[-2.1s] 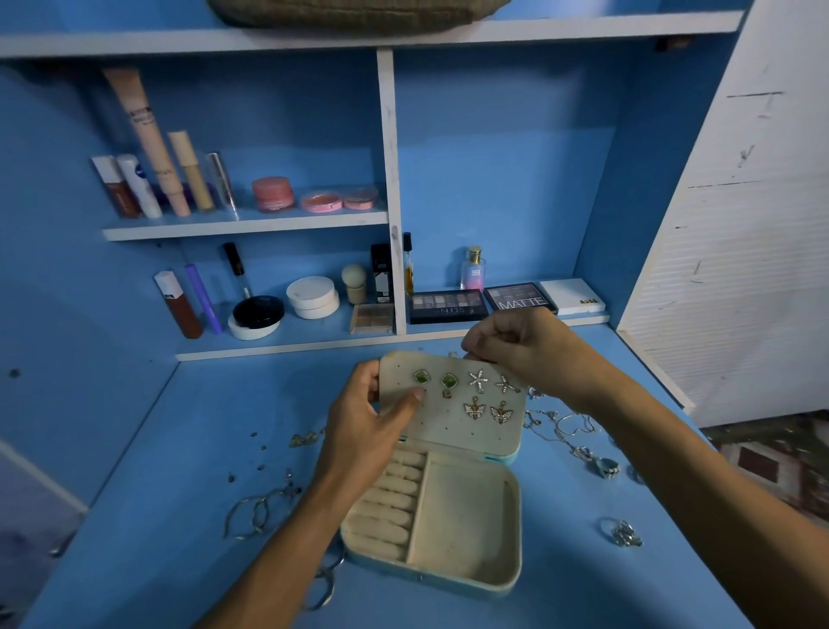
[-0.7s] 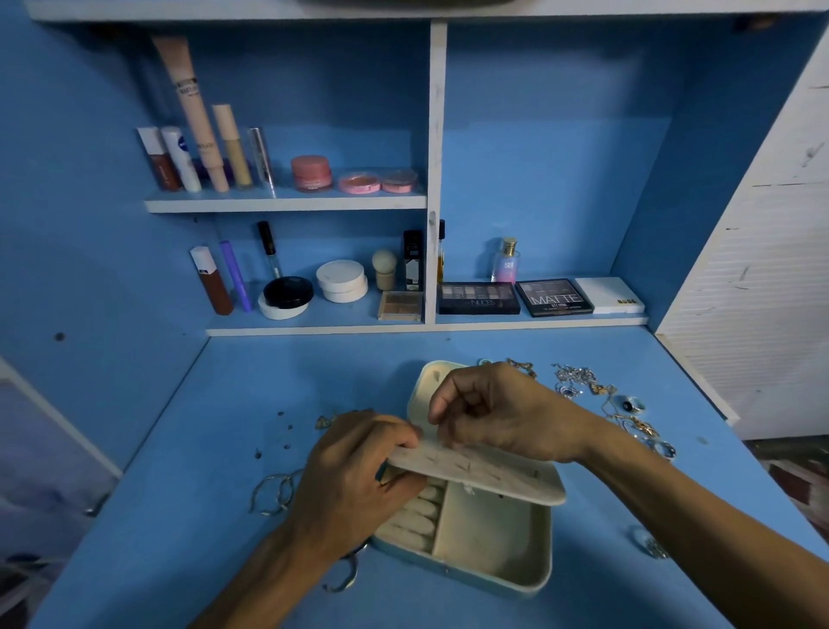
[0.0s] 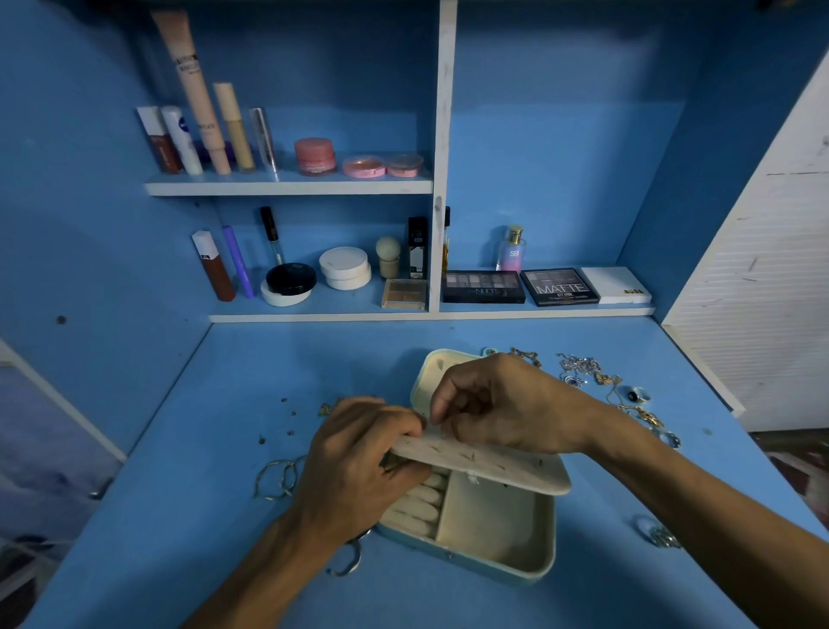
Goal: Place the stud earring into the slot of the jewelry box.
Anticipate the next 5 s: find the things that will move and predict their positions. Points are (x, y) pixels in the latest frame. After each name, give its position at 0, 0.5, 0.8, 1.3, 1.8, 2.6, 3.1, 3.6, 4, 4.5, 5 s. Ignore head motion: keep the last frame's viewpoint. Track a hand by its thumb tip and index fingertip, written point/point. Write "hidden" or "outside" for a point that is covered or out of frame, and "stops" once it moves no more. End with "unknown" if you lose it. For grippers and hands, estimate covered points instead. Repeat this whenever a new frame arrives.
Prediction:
pale teal jewelry box with hinged earring panel: (471, 485) (471, 485) (472, 485) (471, 484) (470, 482) (471, 483) (471, 484) (471, 484) (471, 484) (471, 459) (474, 448)
left hand: (427, 443)/(410, 429) (427, 442)/(414, 429) (427, 448)/(415, 429) (426, 445)/(414, 431) (430, 434)/(416, 423) (434, 433)/(415, 424) (435, 432)/(414, 423) (431, 433)/(411, 423) (440, 442)/(412, 426) (452, 384)/(435, 343) (457, 367)/(436, 317)
right hand: (454, 425)/(433, 423) (444, 426)/(422, 426) (449, 423)/(441, 434) (453, 425)/(442, 439) (451, 420)/(447, 431) (447, 435)/(446, 433) (449, 429)/(443, 427) (444, 437)/(438, 436) (437, 441)/(434, 438) (487, 334)/(477, 343) (520, 333)/(502, 338)

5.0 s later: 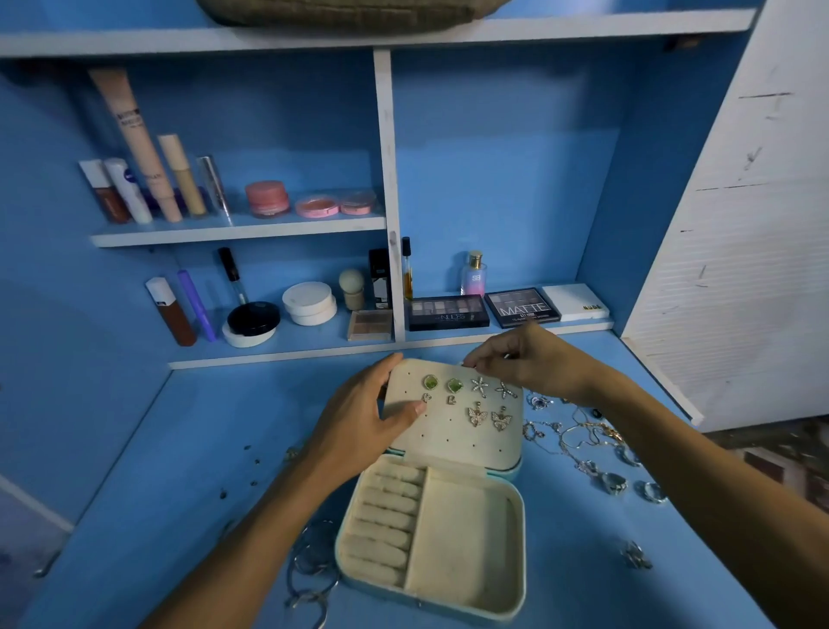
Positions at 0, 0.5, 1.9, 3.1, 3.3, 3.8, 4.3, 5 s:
pale teal jewelry box with hinged earring panel: (443, 482) (442, 482) (440, 488) (439, 499) stops
left hand: (422, 400)/(399, 350) (418, 403)/(400, 356) (383, 394)/(390, 380) (242, 452)/(248, 444) (293, 446)/(298, 437) (283, 436)/(293, 430) (328, 456)/(328, 449) (365, 395)/(378, 390)
right hand: (481, 360)/(464, 367) (481, 358)/(467, 365) (481, 375)/(462, 377) (358, 421)/(345, 415) (358, 421)/(346, 417) (335, 427)/(329, 425) (357, 395)/(348, 397) (441, 366)/(430, 369)

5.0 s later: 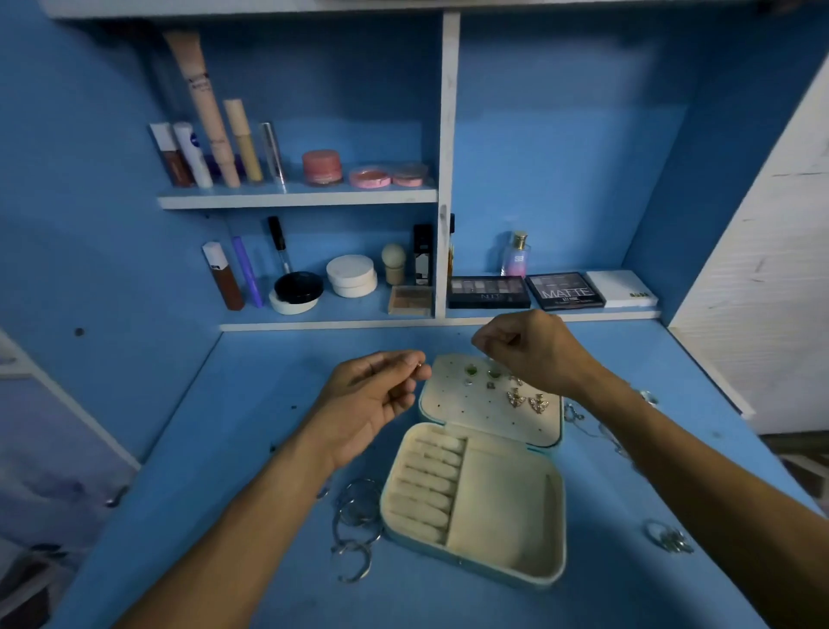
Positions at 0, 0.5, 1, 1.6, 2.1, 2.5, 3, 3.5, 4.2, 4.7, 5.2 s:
small gold stud earring: (422, 364) (439, 354) (457, 361) (477, 370) (483, 378) (488, 384) (493, 392) (496, 397) (493, 398) (491, 397) (460, 373)
left hand: (413, 363)/(425, 359) (430, 361)/(444, 354) (430, 362)/(438, 360) (464, 380)/(473, 374) (451, 376)/(456, 370) (441, 369)/(450, 364) (487, 388)/(492, 383) (488, 387)/(493, 394) (485, 389)/(488, 399) (483, 387)/(488, 397) (451, 371)/(458, 372)
right hand: (485, 342)/(474, 344) (503, 344)/(491, 349) (506, 346)/(494, 353) (515, 359)/(499, 365) (531, 344)/(505, 349) (532, 335)/(504, 343) (532, 338)/(505, 344) (531, 338)/(505, 345) (527, 336)/(504, 342) (527, 334)/(504, 342) (514, 316)/(499, 336)

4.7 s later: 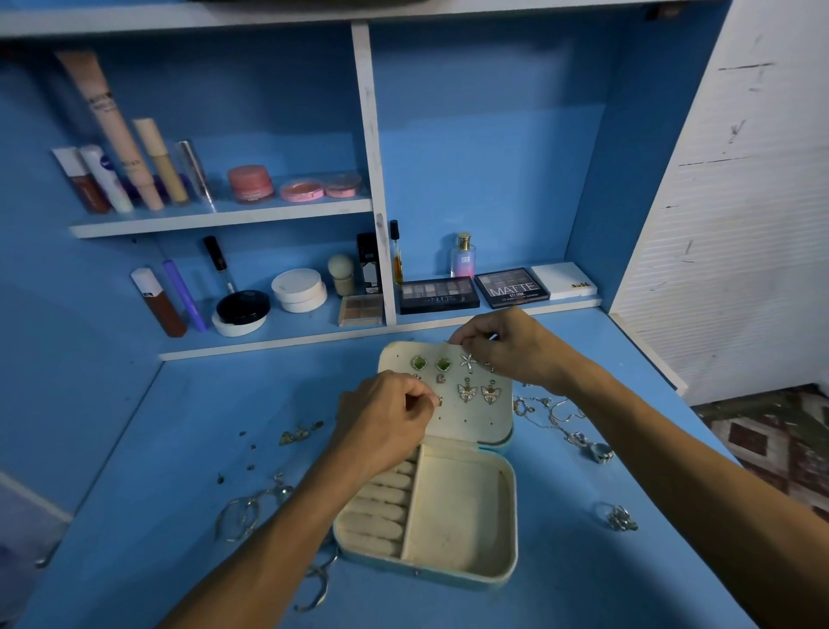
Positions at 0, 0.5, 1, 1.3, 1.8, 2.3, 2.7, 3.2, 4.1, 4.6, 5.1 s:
small silver stud earring: (412, 381) (412, 381) (412, 381) (412, 381) (412, 381) (412, 381) (412, 381) (393, 437) (405, 400) hidden hidden
small gold stud earring: (439, 401) (406, 381) (406, 385) (394, 410) (394, 449) (390, 461) stops
left hand: (432, 391)/(438, 401) (398, 379)/(405, 380) (395, 386)/(404, 386) (385, 404)/(394, 405) (385, 443)/(390, 452) (391, 450)/(391, 456) (366, 417)/(377, 428) (386, 442)/(399, 436) (418, 396)/(405, 396) (412, 399)/(404, 397) (416, 400)/(408, 391)
right hand: (471, 334)/(450, 344) (455, 318)/(444, 339) (443, 357)/(433, 366) (451, 360)/(440, 353) (446, 379)/(436, 365) (451, 387)/(434, 378) (430, 392)/(414, 388) (412, 418)/(402, 422) (426, 386)/(409, 393) stops

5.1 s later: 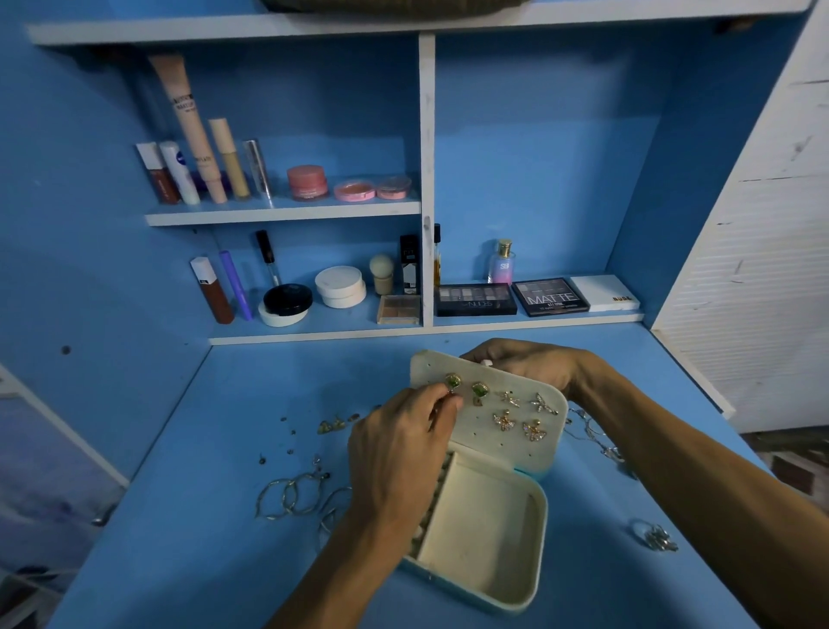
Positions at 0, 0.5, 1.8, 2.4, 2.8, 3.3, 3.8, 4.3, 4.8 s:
small gold stud earring: (419, 462) (419, 462) (419, 462) (419, 462) (419, 462) (422, 462) (421, 463) (440, 424) (458, 386)
left hand: (455, 400)/(448, 391) (452, 402)/(445, 390) (387, 393)/(388, 394) (331, 404)/(340, 408) (340, 396)/(350, 403) (426, 464)/(429, 456) (425, 457)/(423, 465) (437, 390)/(445, 388) (450, 383)/(463, 377)
right hand: (467, 387)/(444, 389) (468, 395)/(453, 393) (492, 351)/(482, 363) (493, 358)/(486, 366) (495, 357)/(487, 363) (496, 355)/(487, 363) (497, 354)/(488, 362) (499, 349)/(490, 358) (493, 346)/(484, 353)

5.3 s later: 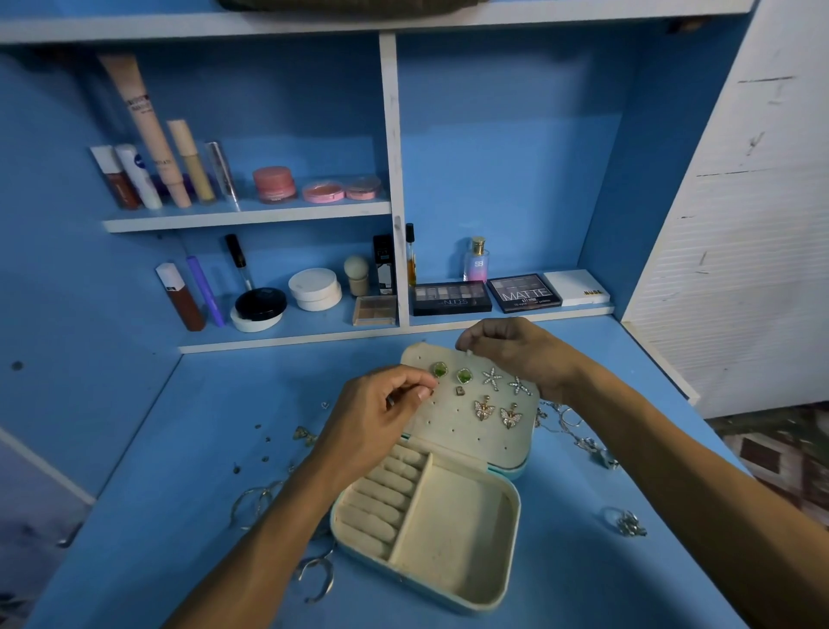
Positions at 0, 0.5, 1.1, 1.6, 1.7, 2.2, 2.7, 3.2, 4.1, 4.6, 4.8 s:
pale teal jewelry box with hinged earring panel: (442, 469) (442, 469) (443, 470) (439, 484) (440, 485) (439, 487) (437, 486) stops
left hand: (425, 389)/(437, 379) (430, 382)/(440, 378) (430, 383)/(419, 355) (403, 436)/(392, 410) (398, 444)/(387, 422) (393, 447)/(381, 427) (392, 443)/(383, 425) (394, 442)/(382, 426) (400, 437)/(383, 427) (399, 425)/(381, 415) (402, 423)/(385, 409)
right hand: (467, 342)/(458, 351) (463, 341)/(456, 351) (462, 350)/(450, 356) (434, 411)/(423, 418) (428, 421)/(420, 428) (421, 434)/(411, 438) (418, 427)/(412, 432) (416, 430)/(410, 435) (421, 426)/(415, 436) (421, 419)/(415, 428) (420, 419)/(416, 428)

